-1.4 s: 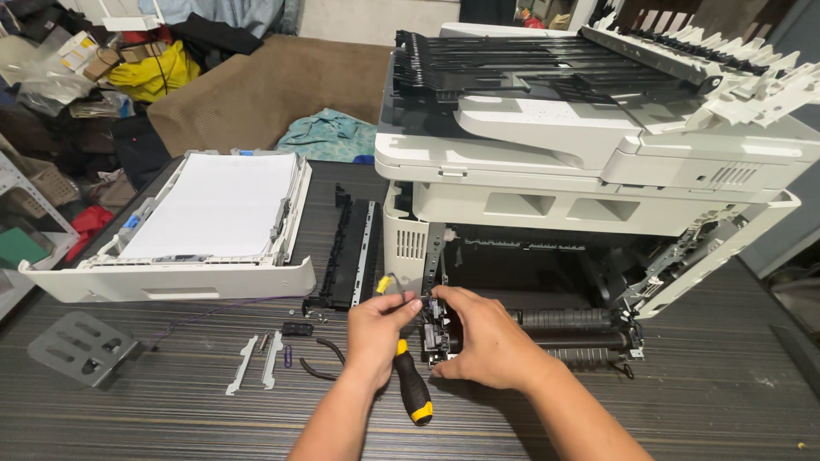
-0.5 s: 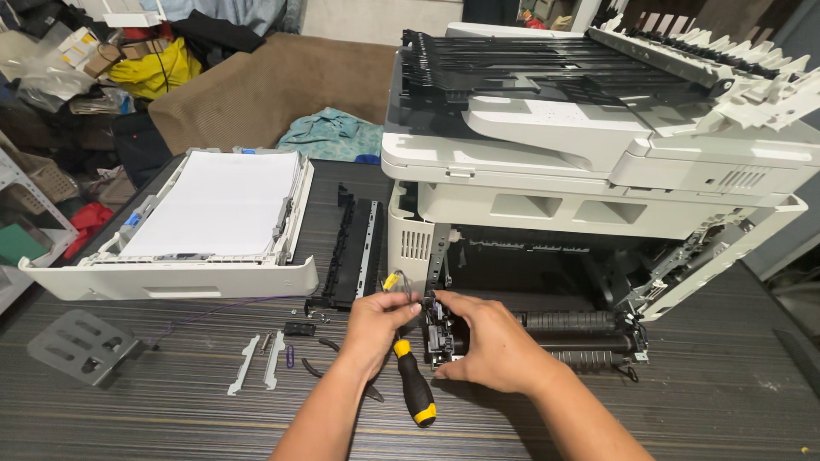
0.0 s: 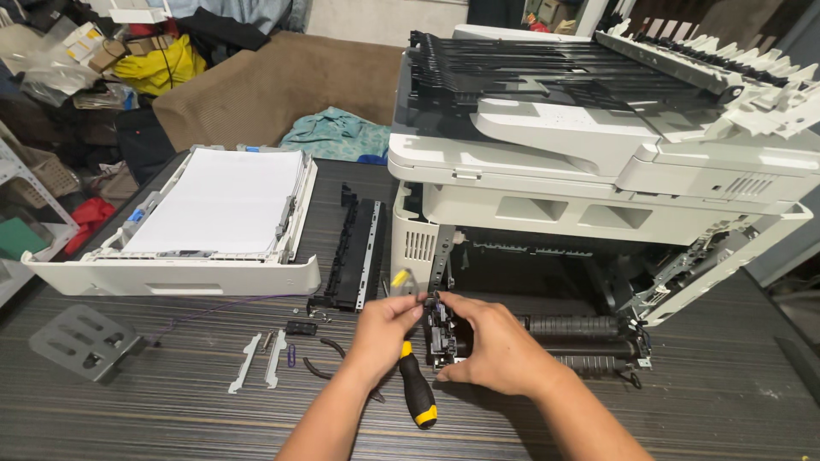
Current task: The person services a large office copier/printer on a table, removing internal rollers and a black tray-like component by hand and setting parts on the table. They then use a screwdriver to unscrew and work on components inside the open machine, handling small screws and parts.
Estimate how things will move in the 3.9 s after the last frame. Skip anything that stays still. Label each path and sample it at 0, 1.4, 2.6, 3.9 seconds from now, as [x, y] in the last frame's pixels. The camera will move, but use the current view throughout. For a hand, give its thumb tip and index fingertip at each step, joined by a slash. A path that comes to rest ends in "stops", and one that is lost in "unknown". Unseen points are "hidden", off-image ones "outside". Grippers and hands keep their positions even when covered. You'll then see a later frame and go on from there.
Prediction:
black plastic cover with metal strip: [355, 254] [355, 229] [544, 344] [576, 349]
thin wire with white connector: hidden hidden [629, 323] [654, 339]
left hand: [422, 311]/[427, 299] [382, 265]/[343, 262] [473, 394]/[501, 309] [496, 373]/[543, 318]
right hand: [442, 379]/[443, 293] [441, 382]/[449, 287] [635, 331]/[651, 313] [661, 344]/[653, 334]

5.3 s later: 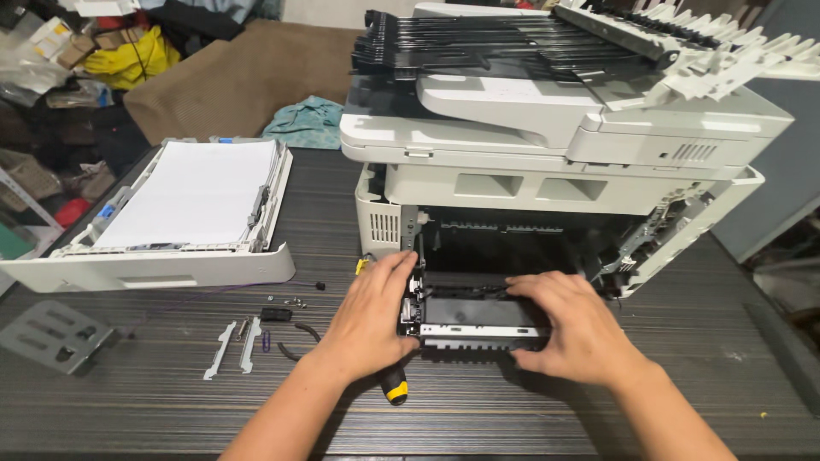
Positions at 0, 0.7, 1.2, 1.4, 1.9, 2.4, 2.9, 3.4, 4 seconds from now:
black plastic cover with metal strip: [493, 320] [495, 321] [497, 321] [498, 319] [497, 319] [539, 308] [512, 323] [515, 323] [523, 325]
thin wire with white connector: hidden hidden hidden hidden hidden [642, 265] [610, 276] stops
left hand: [414, 345]/[411, 254] [417, 342]/[413, 272] [419, 344]/[408, 262] [419, 343]/[415, 266] [415, 348]/[417, 267] [540, 332]/[532, 265] [628, 300]/[595, 293] [619, 291]/[598, 297] [629, 296]/[603, 304]
right hand: [521, 356]/[515, 291] [526, 358]/[516, 288] [523, 357]/[508, 286] [523, 355]/[505, 283] [522, 359]/[504, 281] [651, 274]/[649, 259] [626, 286]/[618, 272] stops

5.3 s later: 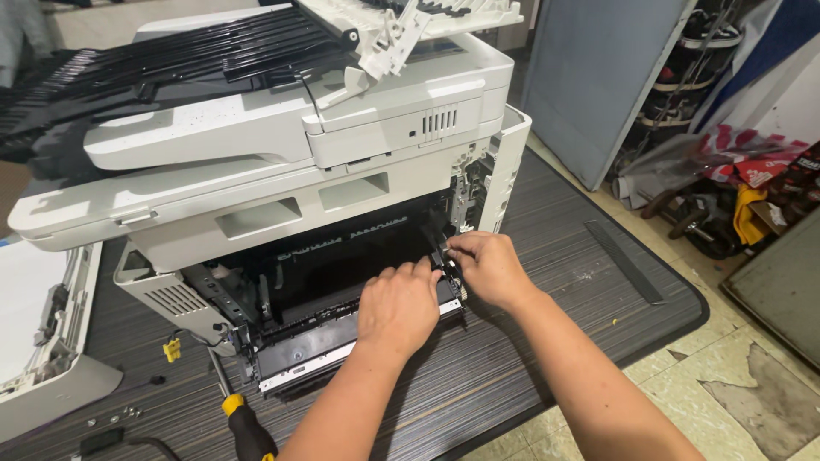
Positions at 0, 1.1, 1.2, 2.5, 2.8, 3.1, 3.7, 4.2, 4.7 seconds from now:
thin wire with white connector: [446, 248] hidden hidden hidden hidden hidden [459, 263] [466, 276] [468, 260]
left hand: [438, 274]/[424, 266] [228, 389]/[187, 323] [246, 394]/[204, 324] [266, 398]/[220, 321] [258, 393]/[226, 317] [260, 399]/[228, 319] [334, 386]/[328, 336] [377, 385]/[356, 323] [377, 392]/[358, 327]
right hand: [455, 253]/[448, 243] [308, 380]/[298, 328] [306, 382]/[299, 329] [286, 389]/[282, 345] [282, 387]/[274, 350] [297, 384]/[279, 347] [467, 267]/[467, 264] [473, 284]/[473, 275] [470, 265]/[478, 258]

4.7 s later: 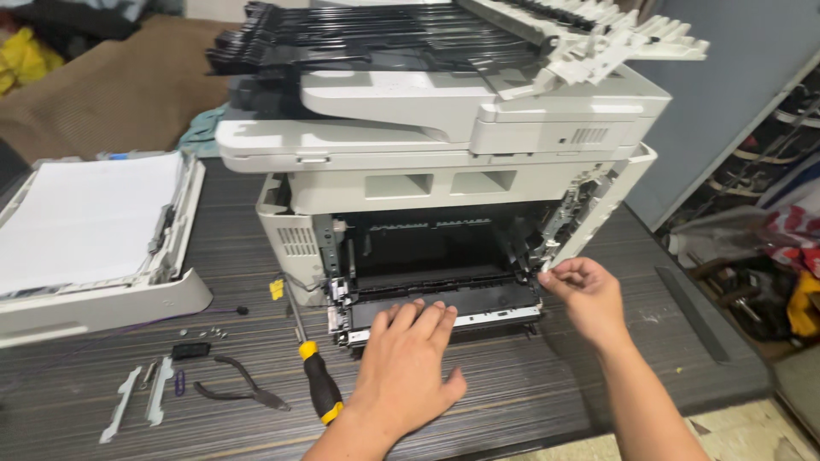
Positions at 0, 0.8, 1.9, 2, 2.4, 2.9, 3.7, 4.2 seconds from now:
black plastic cover with metal strip: [443, 309] [332, 337] stops
black and yellow screwdriver: [310, 356] [310, 356] [312, 363] [322, 365] [440, 334] [473, 348] [504, 296] [405, 265]
small silver screw: hidden hidden hidden hidden [280, 296] [317, 301] [346, 318] [348, 324]
left hand: [458, 373]/[448, 308] [165, 355]/[174, 331] [180, 322]/[188, 316] [183, 313]/[187, 307] [266, 298]/[287, 289] [305, 301]/[320, 288] [337, 325]/[348, 308] [342, 332]/[347, 321]
right hand: [545, 277]/[554, 272] [360, 348]/[359, 340] [317, 410]/[327, 361] [334, 414]/[342, 364] [473, 367]/[470, 339] [505, 376]/[505, 353] [549, 310]/[565, 253] [432, 253]/[480, 168]

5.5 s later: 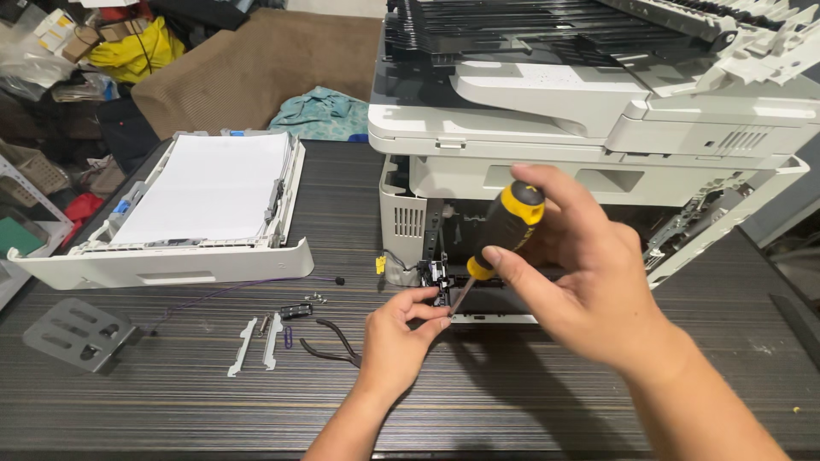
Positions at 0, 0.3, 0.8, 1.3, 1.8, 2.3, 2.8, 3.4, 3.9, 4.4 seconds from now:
left hand: [443, 320]/[434, 290] [447, 308]/[442, 274] [462, 294]/[464, 285] [462, 304]/[464, 293] [471, 305]/[462, 293] [458, 301]/[468, 290] [457, 302]/[459, 300] [460, 334]/[462, 296] [445, 334]/[454, 299] [448, 337]/[455, 304]
right hand: [497, 257]/[519, 166] [484, 264]/[498, 180] [486, 257]/[473, 187] [485, 256]/[478, 189] [458, 245]/[468, 174] [483, 271]/[462, 205] [482, 271]/[472, 198] [462, 238]/[482, 183] [469, 254]/[477, 199] [459, 247]/[464, 192]

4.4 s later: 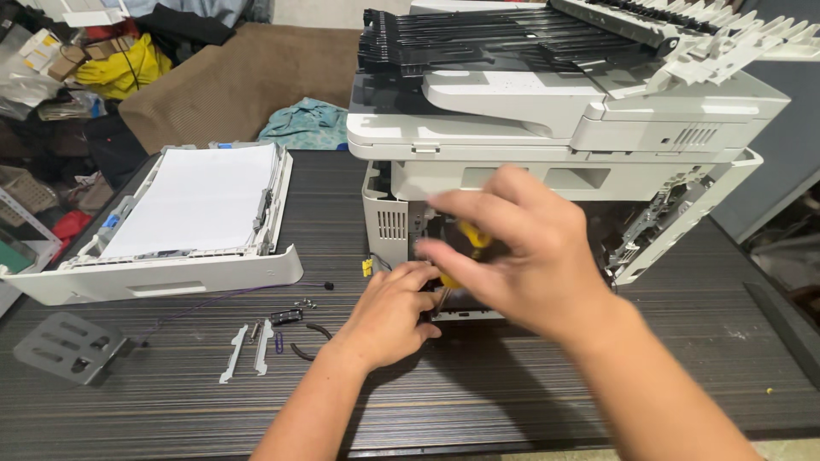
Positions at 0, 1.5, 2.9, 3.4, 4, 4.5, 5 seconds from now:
black and yellow screwdriver: [459, 265] [456, 265] [681, 294] [691, 310] [779, 283] [748, 268] [732, 260]
small silver screw: hidden hidden [492, 279] [527, 294] [621, 317] hidden hidden
left hand: [435, 337]/[441, 305] [296, 299]/[304, 287] [480, 283]/[488, 273] [519, 300]/[526, 287] [600, 322]/[617, 292] [617, 309]/[632, 288] [624, 309]/[637, 281]
right hand: [437, 248]/[439, 196] [468, 270]/[524, 187] [736, 302]/[815, 290] [749, 312]/[806, 301] [817, 264]/outside [752, 257]/outside [727, 254]/[780, 187]

